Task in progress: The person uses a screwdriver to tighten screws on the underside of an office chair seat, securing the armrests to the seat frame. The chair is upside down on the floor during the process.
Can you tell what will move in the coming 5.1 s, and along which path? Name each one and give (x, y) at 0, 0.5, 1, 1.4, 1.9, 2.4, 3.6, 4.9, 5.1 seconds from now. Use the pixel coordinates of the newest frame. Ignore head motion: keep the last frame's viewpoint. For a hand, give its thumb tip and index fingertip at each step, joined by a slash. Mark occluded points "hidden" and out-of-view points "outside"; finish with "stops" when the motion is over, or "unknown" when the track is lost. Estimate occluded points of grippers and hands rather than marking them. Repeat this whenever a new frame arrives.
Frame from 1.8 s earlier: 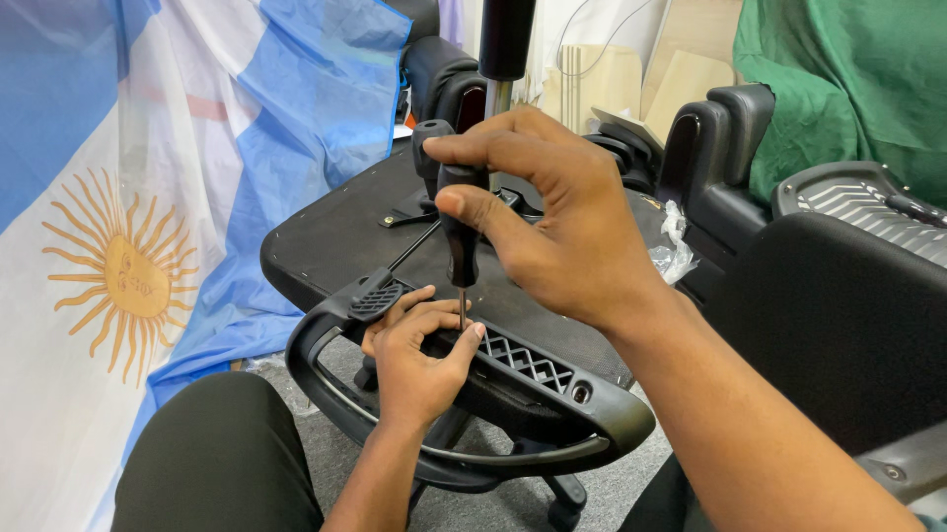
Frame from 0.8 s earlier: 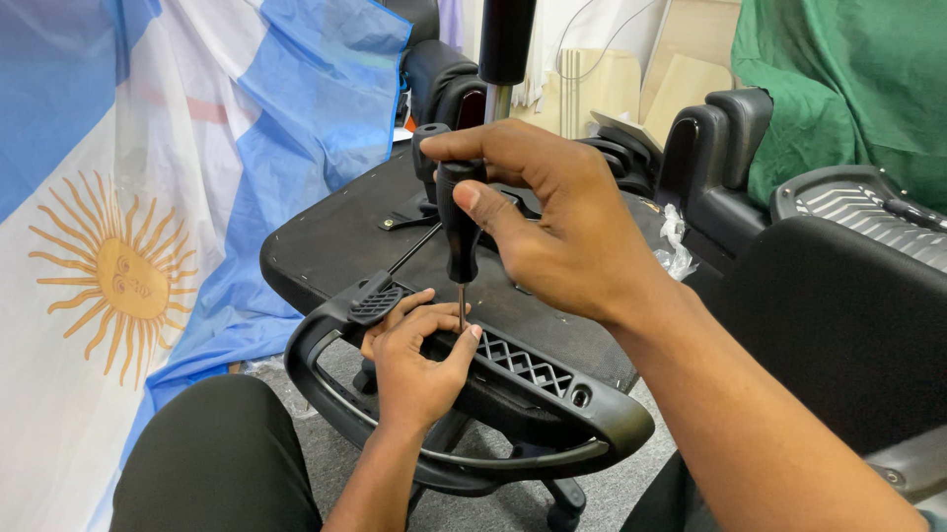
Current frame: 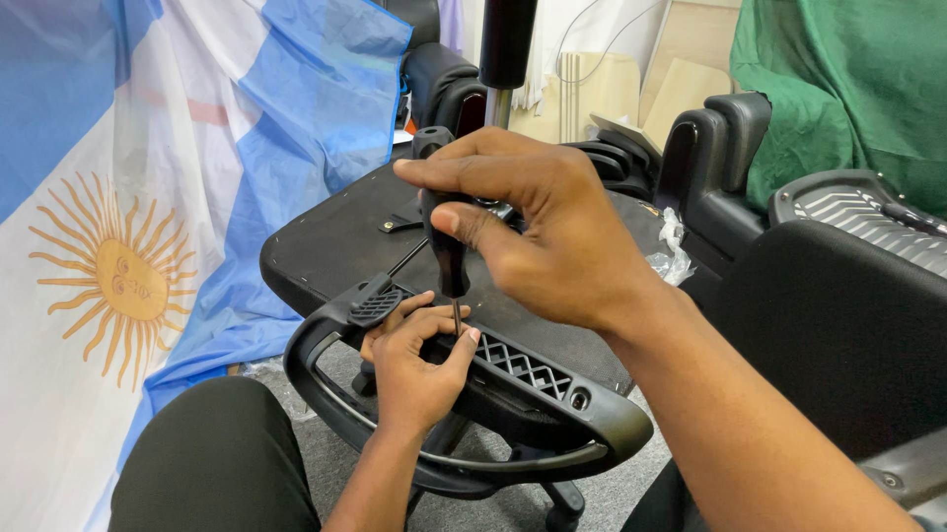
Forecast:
right hand: (440, 223)/(398, 175) (423, 222)/(405, 164) (436, 211)/(416, 160) (424, 205)/(417, 154) (413, 235)/(408, 168) (429, 209)/(397, 170) (451, 201)/(423, 148) (442, 193)/(418, 149) (443, 207)/(419, 160)

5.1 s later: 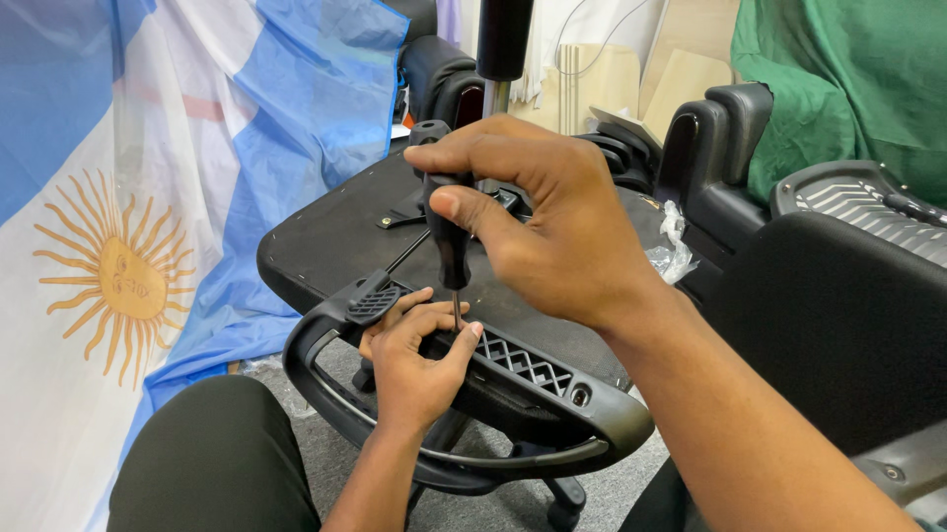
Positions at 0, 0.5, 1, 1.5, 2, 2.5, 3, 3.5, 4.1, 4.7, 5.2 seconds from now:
right hand: (438, 205)/(414, 157) (422, 231)/(399, 175) (439, 194)/(403, 151) (430, 214)/(396, 161) (417, 224)/(405, 170) (420, 225)/(407, 163) (427, 199)/(409, 162) (419, 208)/(411, 161) (430, 199)/(411, 151) (444, 200)/(416, 152) (439, 217)/(428, 156)

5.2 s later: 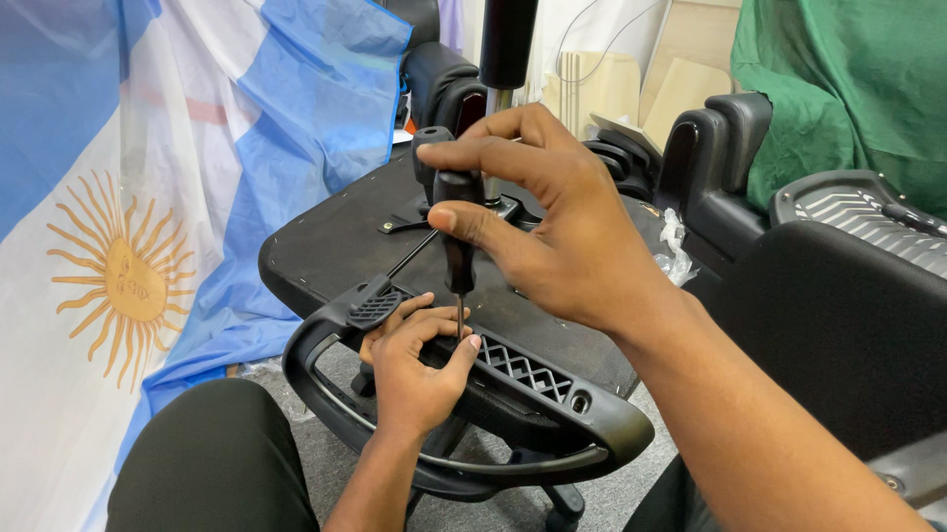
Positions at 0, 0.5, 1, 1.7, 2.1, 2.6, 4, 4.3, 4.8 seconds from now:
black-handled screwdriver: (459, 256) (447, 256) (453, 258) (455, 254) (442, 270) (447, 252) (433, 275) (436, 278) (429, 266)
right hand: (446, 225)/(436, 164) (444, 222)/(404, 163) (443, 222)/(417, 166) (448, 204)/(416, 151) (423, 242)/(400, 184) (445, 206)/(401, 155) (410, 246)/(395, 195) (398, 242)/(399, 207) (415, 229)/(380, 184)

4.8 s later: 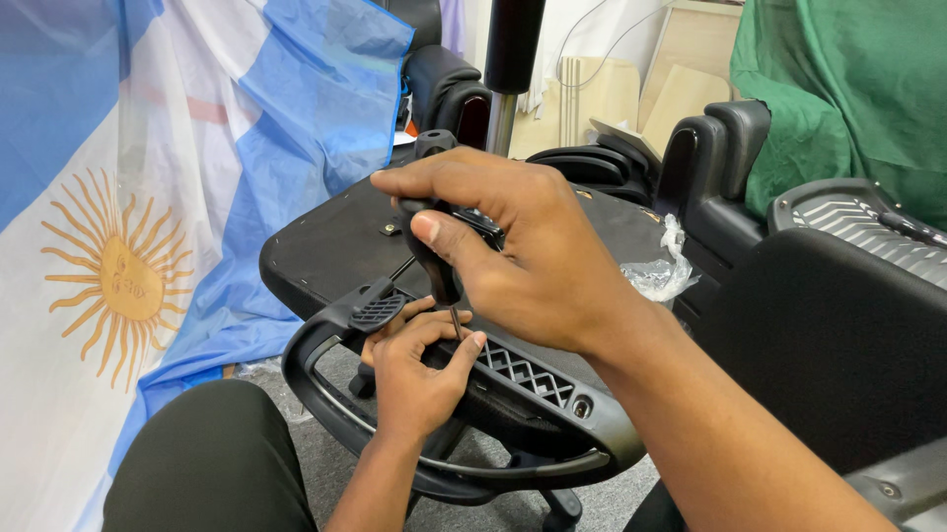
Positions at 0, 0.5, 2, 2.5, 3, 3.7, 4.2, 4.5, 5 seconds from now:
black-handled screwdriver: (436, 266) (435, 270) (458, 261) (448, 259) (451, 264) (460, 252) (455, 262) stops
right hand: (423, 229)/(389, 182) (393, 232)/(368, 173) (424, 211)/(419, 167) (438, 215)/(405, 166) (416, 216)/(402, 167) (447, 208)/(423, 163) (433, 225)/(423, 172) (439, 222)/(425, 177) (432, 220)/(403, 163)

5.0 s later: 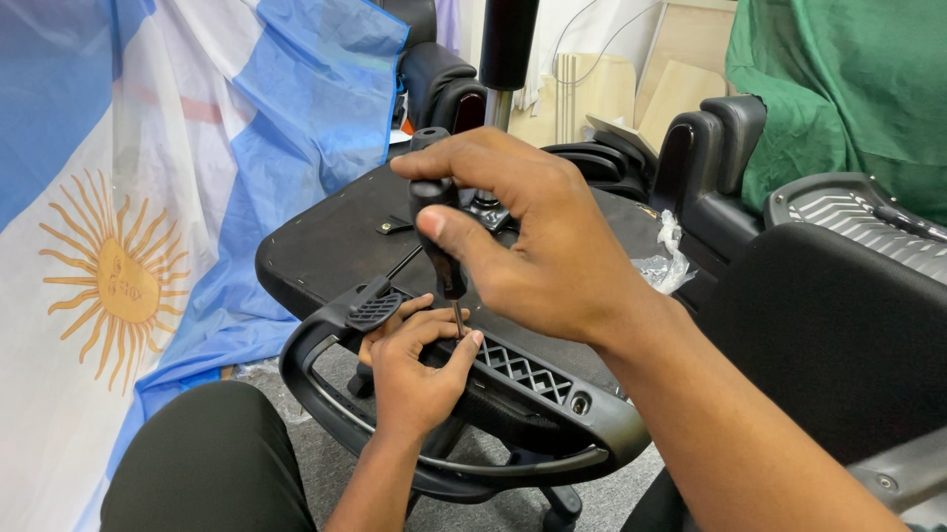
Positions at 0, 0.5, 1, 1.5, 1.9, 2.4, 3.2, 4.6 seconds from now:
black-handled screwdriver: (445, 262) (454, 257) (451, 260) (452, 258) (449, 258) (440, 263) (458, 250) (475, 235)
right hand: (428, 220)/(398, 162) (425, 211)/(407, 166) (433, 221)/(408, 172) (430, 216)/(411, 163) (435, 218)/(413, 170) (425, 224)/(402, 178) (429, 210)/(420, 144) (476, 189)/(465, 135)

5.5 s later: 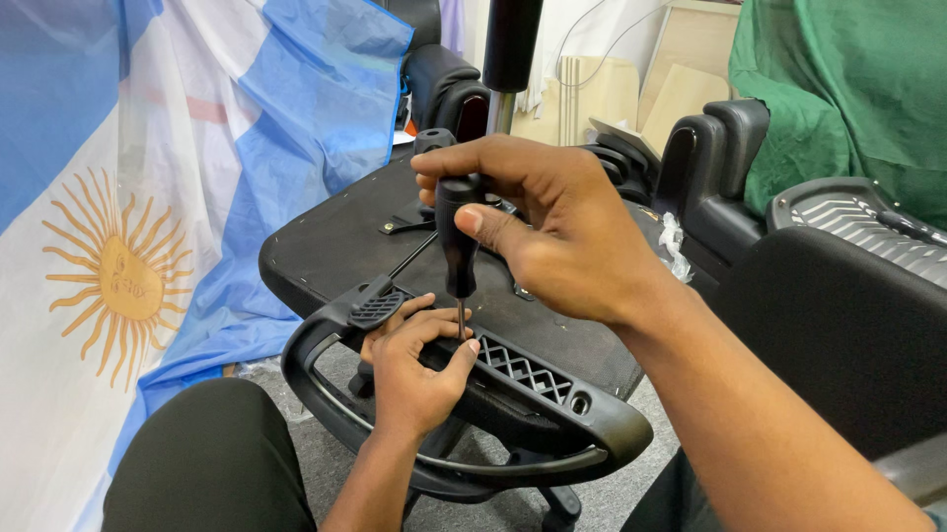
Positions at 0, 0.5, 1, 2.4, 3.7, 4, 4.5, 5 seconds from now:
black-handled screwdriver: (459, 256) (508, 216) (532, 280) (458, 272) stops
small dark screw: (462, 338) hidden hidden (508, 305) (727, 353) (762, 379) (764, 376) (729, 355)
left hand: (472, 348)/(468, 341) (463, 346)/(465, 341) (469, 346)/(469, 350) (506, 293)/(495, 311) (732, 364)/(732, 343) (765, 385)/(759, 372) (757, 380)/(753, 370) (725, 360)/(721, 354)
right hand: (461, 222)/(423, 167) (510, 186)/(492, 132) (542, 306)/(574, 282) (513, 323)/(516, 307) (742, 357)/(740, 357) (773, 386)/(765, 385) (771, 391)/(769, 388) (784, 396)/(787, 388)

